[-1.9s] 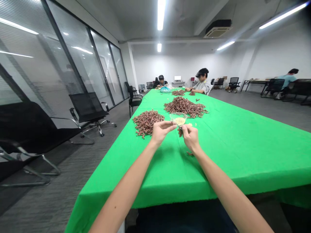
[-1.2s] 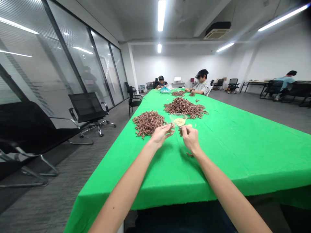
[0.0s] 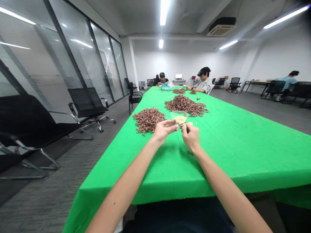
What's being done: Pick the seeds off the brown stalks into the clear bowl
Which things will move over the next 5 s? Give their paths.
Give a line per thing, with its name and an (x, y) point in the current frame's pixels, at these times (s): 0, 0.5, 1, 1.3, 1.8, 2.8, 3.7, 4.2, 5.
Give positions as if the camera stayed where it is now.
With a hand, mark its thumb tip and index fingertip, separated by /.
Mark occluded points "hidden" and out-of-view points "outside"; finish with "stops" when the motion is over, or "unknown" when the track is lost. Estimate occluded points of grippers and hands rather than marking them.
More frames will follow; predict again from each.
right hand: (183, 125)/(182, 132) (184, 124)/(181, 133) (184, 124)/(181, 133) (182, 125)/(180, 135) (185, 126)/(183, 126) (186, 126)/(185, 129) stops

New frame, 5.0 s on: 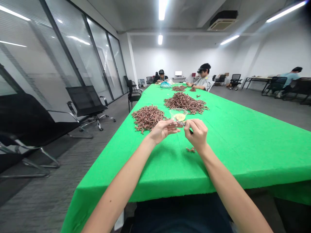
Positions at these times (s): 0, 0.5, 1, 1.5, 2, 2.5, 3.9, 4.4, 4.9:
black-handled pliers: (188, 128) (188, 128) (188, 125) (188, 125) (188, 126) (187, 123) (190, 121) stops
brown seed stalk: (177, 124) (177, 124) (177, 122) (178, 123) (179, 124) (175, 120) (158, 111) hidden hidden
left hand: (174, 120)/(178, 124) (177, 125)/(179, 124) (179, 124)/(178, 121) (180, 126)/(178, 122) (181, 127)/(179, 123) (178, 124)/(177, 118) (161, 115)/(160, 111) (178, 132)/(175, 132) (186, 149)/(186, 147)
right hand: (187, 124)/(185, 125) (187, 124)/(185, 127) (187, 121)/(184, 127) (187, 121)/(184, 129) (186, 122)/(184, 128) (190, 120)/(185, 125) (193, 117)/(187, 123) (197, 116)/(190, 120) (195, 117)/(188, 121)

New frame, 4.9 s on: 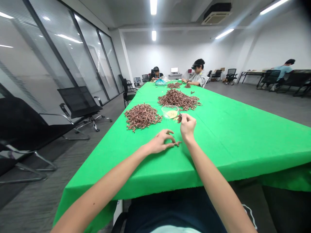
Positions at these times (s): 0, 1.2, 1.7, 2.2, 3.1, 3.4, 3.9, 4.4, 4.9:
black-handled pliers: (180, 118) (168, 124) (170, 122) (169, 125) (169, 128) (170, 124) (171, 125) (171, 126) (167, 126)
brown seed stalk: (176, 144) (160, 122) (161, 119) (159, 120) (159, 121) (159, 122) (161, 124) (162, 123) (160, 121)
left hand: (176, 146)/(176, 144) (161, 122)/(160, 120) (162, 124)/(160, 118) (162, 124)/(158, 117) (160, 125)/(158, 118) (157, 121)/(157, 117) (159, 122)/(160, 119) (161, 125)/(159, 120) (162, 125)/(156, 119)
right hand: (184, 114)/(178, 118) (162, 125)/(164, 125) (166, 121)/(167, 125) (169, 121)/(167, 129) (168, 121)/(166, 131) (169, 123)/(167, 126) (170, 124)/(167, 124) (169, 123)/(168, 129) (167, 121)/(165, 130)

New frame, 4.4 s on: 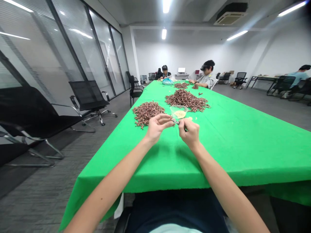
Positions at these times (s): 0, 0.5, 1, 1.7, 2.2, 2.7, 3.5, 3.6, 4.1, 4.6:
black-handled pliers: (182, 126) (178, 125) (178, 123) (181, 124) (179, 125) (179, 124) (180, 124) (180, 124) (188, 121) (172, 135)
brown seed stalk: (173, 122) (171, 119) (171, 118) (171, 119) (172, 119) (172, 118) (173, 121) (172, 122) (167, 115) (158, 110)
left hand: (173, 124)/(170, 118) (174, 123)/(167, 117) (174, 124)/(167, 119) (176, 125)/(171, 120) (175, 125)/(172, 122) (174, 121)/(172, 118) (176, 124)/(174, 121) (175, 123)/(173, 121) (167, 117)/(165, 114) (160, 108)/(156, 109)
right hand: (181, 122)/(179, 127) (179, 120)/(175, 128) (181, 119)/(176, 126) (180, 122)/(178, 124) (177, 124)/(176, 124) (177, 124)/(177, 123) (178, 123)/(178, 124) (178, 123)/(179, 124) (188, 119)/(185, 120) (170, 135)/(172, 137)

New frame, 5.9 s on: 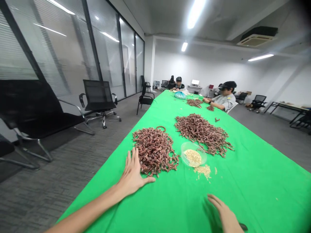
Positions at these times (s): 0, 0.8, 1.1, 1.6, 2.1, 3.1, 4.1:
smaller pile of brown stalks: (155, 151) (152, 147) (152, 145) (152, 145) (151, 149) (152, 145) (152, 136)
left hand: (152, 179)/(138, 149) (152, 176)/(140, 145) (150, 172)/(140, 142) (151, 175)/(138, 142) (143, 130)/(139, 127) (149, 127)/(147, 126) (150, 122)/(149, 122)
right hand: (203, 220)/(200, 200) (153, 165)/(169, 145) (152, 161)/(167, 143) (150, 164)/(169, 142) (141, 175)/(166, 145) (143, 164)/(164, 140) (144, 151)/(163, 133)

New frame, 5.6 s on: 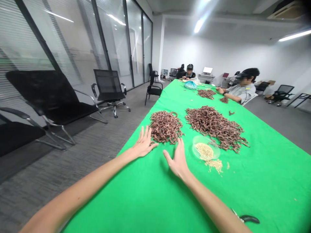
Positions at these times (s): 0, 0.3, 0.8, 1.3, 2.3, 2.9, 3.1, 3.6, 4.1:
clear plastic bowl: (206, 149) (206, 149) (206, 149) (203, 145) (196, 150) stops
left hand: (158, 145)/(152, 129) (160, 139)/(154, 125) (186, 157)/(182, 136) (208, 157)/(197, 135) (202, 114)/(196, 111) (209, 115)/(201, 112) (210, 115)/(201, 112) (220, 121)/(209, 116) (218, 121)/(207, 117)
right hand: (165, 151)/(179, 139) (174, 163)/(185, 146) (233, 181)/(238, 169) (238, 181)/(237, 175) (235, 128)/(240, 127) (240, 131)/(244, 129) unknown

